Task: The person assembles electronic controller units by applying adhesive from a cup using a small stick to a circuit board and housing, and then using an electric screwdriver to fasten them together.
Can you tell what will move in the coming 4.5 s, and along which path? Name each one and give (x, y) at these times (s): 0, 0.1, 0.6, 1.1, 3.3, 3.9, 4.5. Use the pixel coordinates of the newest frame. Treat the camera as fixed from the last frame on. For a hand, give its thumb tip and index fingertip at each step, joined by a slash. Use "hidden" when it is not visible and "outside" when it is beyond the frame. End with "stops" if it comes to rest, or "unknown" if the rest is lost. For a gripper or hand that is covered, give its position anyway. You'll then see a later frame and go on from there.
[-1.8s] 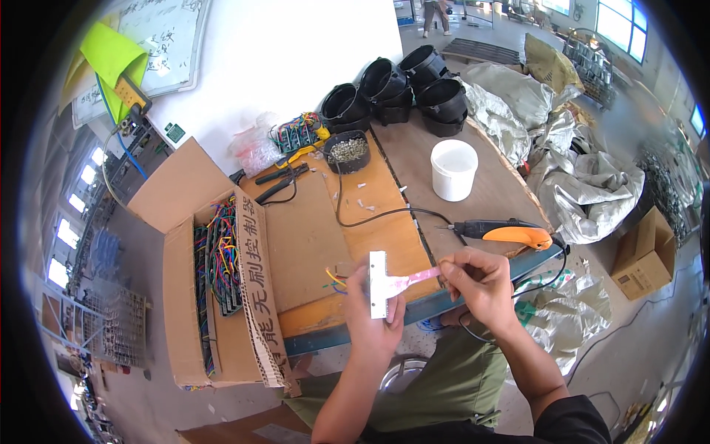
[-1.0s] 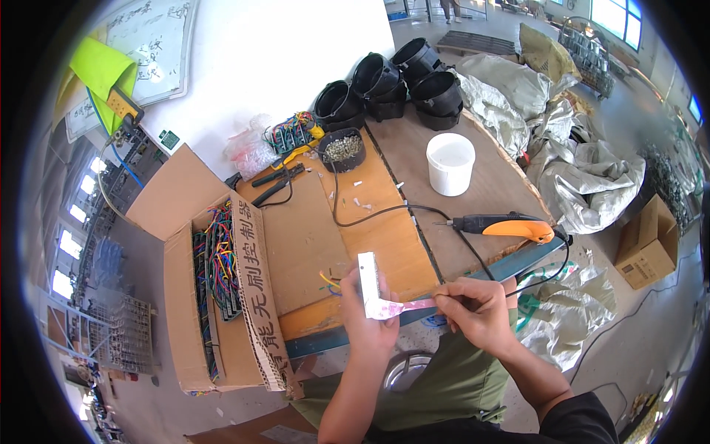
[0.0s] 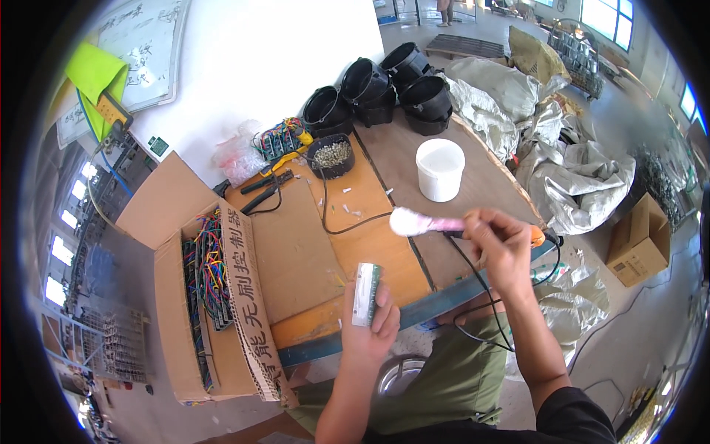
green circuit board with colored wires: (366, 294) (361, 292) (338, 281) (348, 278) (409, 211) (403, 227) (393, 233)
pink adhesive stick: (435, 224) (447, 181) (446, 160) (443, 151) (446, 211) (436, 236) (432, 245)
left hand: (353, 278)/(380, 274) (352, 276)/(378, 272) (319, 272)/(319, 264) (327, 259)/(342, 255) (397, 209)/(410, 207) (389, 221)/(403, 219) (379, 224)/(395, 223)
right hand: (472, 218)/(465, 219) (487, 184)/(480, 184) (458, 149)/(456, 148) (468, 138)/(464, 136) (473, 203)/(468, 207) (462, 227)/(455, 234) (461, 231)/(453, 237)

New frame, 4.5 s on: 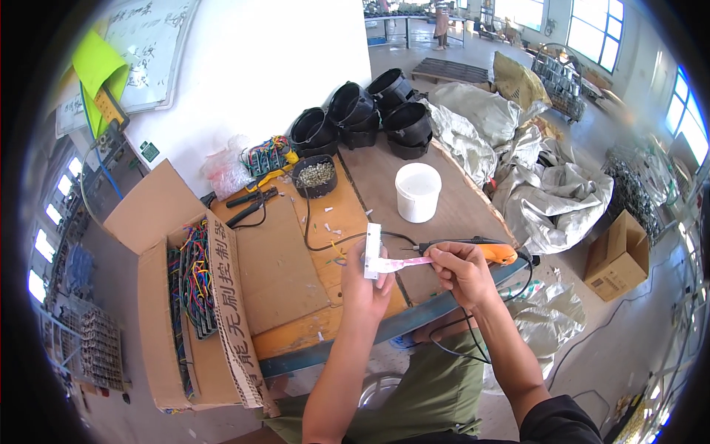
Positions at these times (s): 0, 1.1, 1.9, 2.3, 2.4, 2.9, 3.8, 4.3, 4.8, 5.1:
green circuit board with colored wires: (372, 251) (332, 298) (345, 323) (352, 330) (360, 311) (313, 337) (303, 346) (352, 292) (367, 278) (379, 279)
pink adhesive stick: (408, 262) hidden (422, 191) stops
round black controller housing: hidden hidden hidden hidden hidden (533, 348) (351, 291) (366, 294) stops
left hand: (358, 242)/(374, 242) (319, 283)/(338, 286) (334, 303)/(335, 302) (345, 316)/(334, 305) (356, 300)/(343, 287) (287, 324)/(293, 318) (288, 332)/(290, 321) (371, 296)/(323, 233) (390, 303)/(355, 223) (388, 302)/(374, 231)
right hand: (435, 249)/(428, 254) (565, 250)/(562, 256) (481, 372)/(484, 367) (483, 366)/(497, 359) (495, 363)/(508, 358) (523, 350)/(544, 340) (369, 278)/(378, 280) (341, 302)/(331, 271) (361, 294)/(345, 269) (363, 264)/(358, 257)

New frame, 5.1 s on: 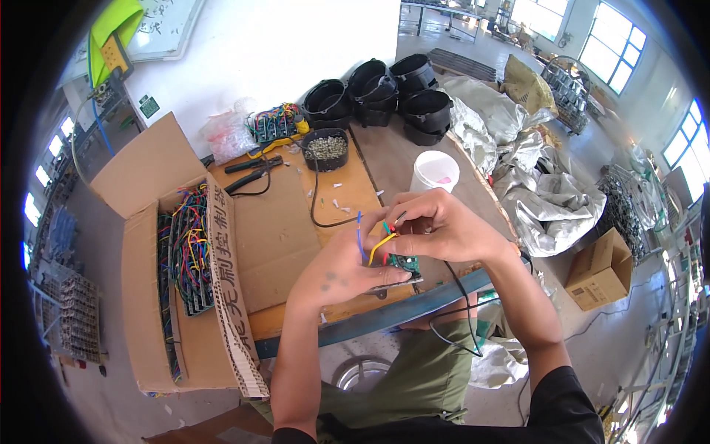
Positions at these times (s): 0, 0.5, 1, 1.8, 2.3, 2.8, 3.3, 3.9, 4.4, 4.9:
green circuit board with colored wires: (402, 264) (394, 268) (376, 285) (366, 288) (371, 279) stops
round black controller housing: (390, 280) (364, 275) (367, 284) (371, 284) (376, 278) stops
orange and black electric screwdriver: (485, 245) (485, 245) (485, 245) (485, 245) (478, 243) (476, 237) (533, 248) (539, 292) (504, 318) (494, 306)
left hand: (407, 289)/(397, 214) (387, 303)/(348, 240) (390, 309)/(342, 256) (392, 309)/(334, 254) (294, 136)/(293, 133) (320, 144)/(318, 140) (307, 131)/(304, 136) (333, 309)/(350, 323) (372, 330)/(390, 329) (373, 328)/(393, 331)
right hand: (391, 247)/(384, 240) (387, 249)/(390, 237) (372, 272)/(374, 265) (365, 285)/(363, 269) (471, 236)/(457, 255) (472, 228)/(464, 249) (553, 232)/(524, 209) (565, 304)/(539, 259) (512, 336)/(506, 291) (523, 309)/(517, 270)

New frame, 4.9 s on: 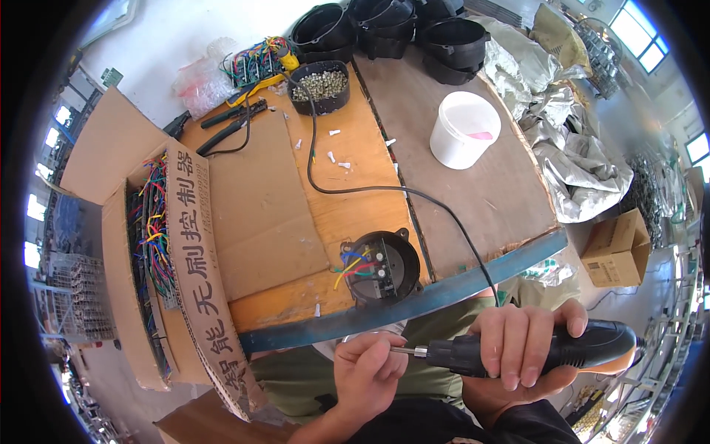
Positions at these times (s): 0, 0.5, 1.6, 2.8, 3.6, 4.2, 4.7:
orange and black electric screwdriver: (538, 350) (504, 229) (432, 218) (467, 267) (530, 308) (535, 300) (509, 274)
left hand: (374, 343)/(400, 343) (372, 325)/(337, 307) (400, 287)/(358, 247) (341, 336)/(348, 324) (385, 341)/(397, 332) (395, 348)/(373, 310) (361, 273)/(349, 273)
right hand: (574, 374)/(582, 316) (448, 242)/(464, 177) (348, 244)/(354, 207) (388, 273)/(403, 208) (541, 323)/(550, 270) (572, 288)/(568, 250) (453, 285)/(475, 228)

